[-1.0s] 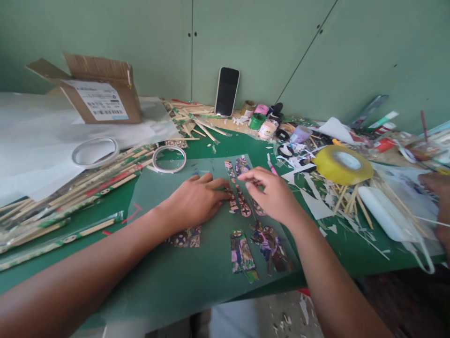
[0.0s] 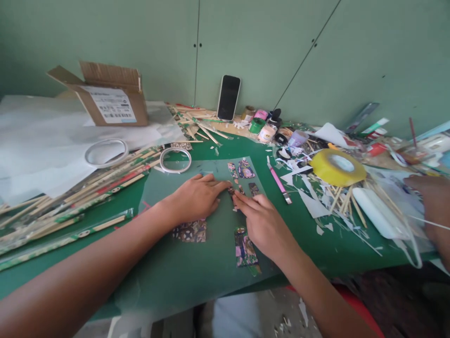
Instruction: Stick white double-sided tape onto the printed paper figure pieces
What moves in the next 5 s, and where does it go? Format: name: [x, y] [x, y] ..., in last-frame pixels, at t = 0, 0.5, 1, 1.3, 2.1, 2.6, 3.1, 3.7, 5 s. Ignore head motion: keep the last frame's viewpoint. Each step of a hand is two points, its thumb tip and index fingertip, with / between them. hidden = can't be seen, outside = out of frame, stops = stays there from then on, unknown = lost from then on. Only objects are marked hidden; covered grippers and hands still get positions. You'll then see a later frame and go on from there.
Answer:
translucent plastic sheet: [204, 238] [204, 238] [204, 238] [204, 238] [217, 236] [222, 230] [230, 230] [201, 232] [201, 232]
wide floral printed paper piece: [190, 231] [190, 231] [190, 231] [190, 231] [190, 231] [186, 227] [196, 246] hidden [221, 149]
left hand: [217, 198]/[230, 183] [214, 201]/[237, 203] [218, 199]/[235, 187] [212, 193]/[228, 185] [201, 183]/[216, 183] [201, 184]/[215, 185] [202, 185]/[215, 186] [202, 184]/[215, 186] [188, 163]/[185, 165]
right hand: [249, 211]/[230, 196] [254, 223]/[233, 210] [240, 227]/[233, 205] [257, 232]/[241, 226] [190, 280]/[197, 241] [191, 239]/[195, 212] [208, 238]/[202, 225] outside [225, 153]/[223, 151]

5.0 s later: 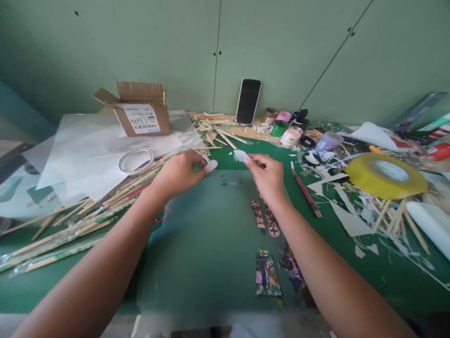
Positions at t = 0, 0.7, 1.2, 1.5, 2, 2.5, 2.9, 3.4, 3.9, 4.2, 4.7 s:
thin white double-sided tape roll: [200, 161] [225, 162] stops
wider white double-sided tape roll: [136, 161] [136, 161] [136, 161] [136, 161] [137, 156] [139, 152] [223, 155] [227, 180] [229, 170] [226, 166] [214, 165]
tapered paper piece with white back: [210, 166] [229, 179] [222, 158] [230, 167] [232, 175] [218, 191] hidden hidden hidden hidden hidden
wide floral printed paper piece: [241, 156] [229, 166] stops
left hand: [208, 170]/[204, 172] [220, 176]/[223, 176] [222, 165]/[219, 165] [231, 179]/[228, 171] [164, 152]/[165, 146] [145, 157]/[142, 156] [209, 170]/[211, 168] [213, 180]/[225, 168] [225, 173]/[219, 179] [231, 177]/[223, 178] [226, 176]/[225, 175]
right hand: [245, 160]/[242, 157] [236, 161]/[231, 153] [237, 161]/[232, 162] [234, 162]/[237, 172] [239, 172]/[241, 179] [227, 185]/[232, 188] [235, 174]/[239, 170] [231, 175]/[239, 185] [232, 174]/[229, 164] [231, 172]/[230, 164] [231, 171]/[237, 172]

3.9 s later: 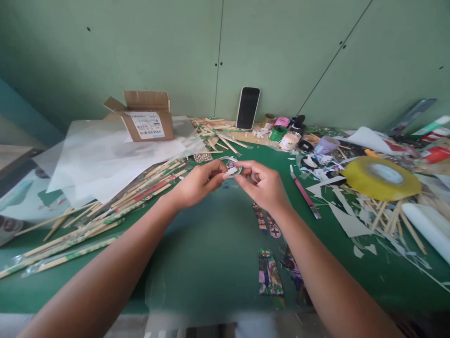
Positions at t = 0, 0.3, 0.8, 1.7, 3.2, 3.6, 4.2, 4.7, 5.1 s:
thin white double-sided tape roll: [229, 164] [229, 164] [229, 164] [229, 164] hidden hidden [242, 161] [228, 165] [227, 170]
wider white double-sided tape roll: [231, 173] [229, 169] [217, 168] [159, 155] stops
wide floral printed paper piece: [231, 169] [231, 169] [231, 169] [231, 169] [238, 165] [226, 176] stops
left hand: [228, 175]/[222, 181] [233, 180]/[226, 180] [229, 178]/[228, 178] [193, 162]/[199, 151] [217, 191]/[212, 172] [216, 191]/[212, 172] [220, 183]/[219, 169] [228, 176]/[225, 178] [226, 165]/[222, 172]
right hand: [235, 176]/[232, 167] [234, 175]/[233, 167] [234, 173]/[239, 175] [239, 179]/[235, 173] [245, 160]/[242, 161] [223, 168]/[218, 171] [248, 165]/[247, 170] [230, 164]/[232, 173] [237, 165]/[235, 164]

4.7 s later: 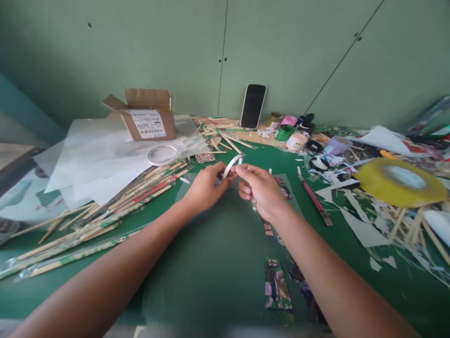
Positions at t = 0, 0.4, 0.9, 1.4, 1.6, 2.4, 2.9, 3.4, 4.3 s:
thin white double-sided tape roll: [232, 167] [229, 173] [230, 172] [227, 177] [228, 173] [219, 169] [212, 167] stops
left hand: [231, 178]/[228, 179] [229, 166]/[225, 174] [228, 170]/[232, 175] [237, 184]/[228, 187] [236, 181]/[228, 191] [232, 179]/[227, 186] [217, 175]/[218, 171] [236, 178]/[236, 178] [228, 203]/[245, 202]
right hand: [234, 166]/[236, 175] [241, 167]/[239, 165] [243, 170]/[240, 176] [236, 170]/[239, 177] [245, 168]/[238, 166] [235, 174]/[234, 180] [247, 169]/[247, 168] [237, 182]/[243, 169] [246, 181]/[248, 189]

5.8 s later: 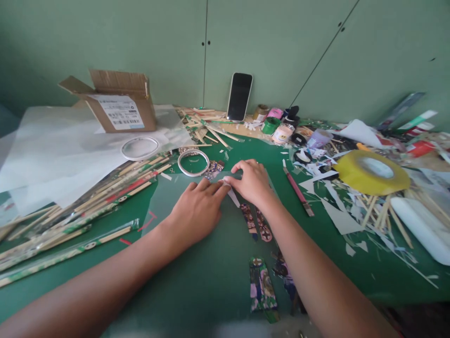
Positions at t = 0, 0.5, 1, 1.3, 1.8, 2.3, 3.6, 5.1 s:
thin white double-sided tape roll: [193, 162] [192, 161] [203, 163] [198, 164] [196, 162] [175, 160] [175, 160] [212, 167]
tapered paper piece with white back: [232, 193] [224, 193] [224, 193] [224, 193] [224, 193] [228, 195] [220, 189] [219, 191]
left hand: [216, 205]/[229, 189] [195, 169]/[194, 169] [216, 176]/[213, 180] [211, 173]/[210, 173] [207, 165]/[206, 170] [206, 188]/[222, 191] [210, 205]/[215, 197] [217, 174]/[214, 179]
right hand: [227, 175]/[233, 173] [221, 169]/[214, 164] [221, 169]/[220, 171] [220, 170]/[218, 165] [237, 153]/[235, 158] [230, 172]/[232, 163] [225, 186]/[228, 181] [221, 168]/[219, 169]

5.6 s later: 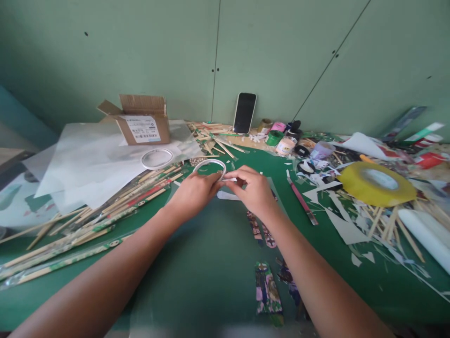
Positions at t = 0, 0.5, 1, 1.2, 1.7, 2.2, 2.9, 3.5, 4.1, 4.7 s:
thin white double-sided tape roll: [210, 170] [206, 169] [223, 173] [226, 178] stops
left hand: [222, 182]/[219, 184] [216, 175]/[211, 185] [220, 182]/[222, 178] [221, 181]/[220, 183] [222, 177]/[224, 173] [217, 196]/[221, 199] [216, 197]/[218, 199] [215, 197]/[220, 199] [216, 198]/[221, 198] [216, 200]/[222, 202]
right hand: [227, 180]/[225, 181] [247, 162]/[246, 165] [227, 186]/[226, 164] [227, 183]/[226, 168] [239, 172]/[241, 178] [234, 191]/[240, 200] [229, 191]/[235, 202] [230, 192]/[235, 203] [229, 193]/[233, 201] [231, 193]/[233, 197]

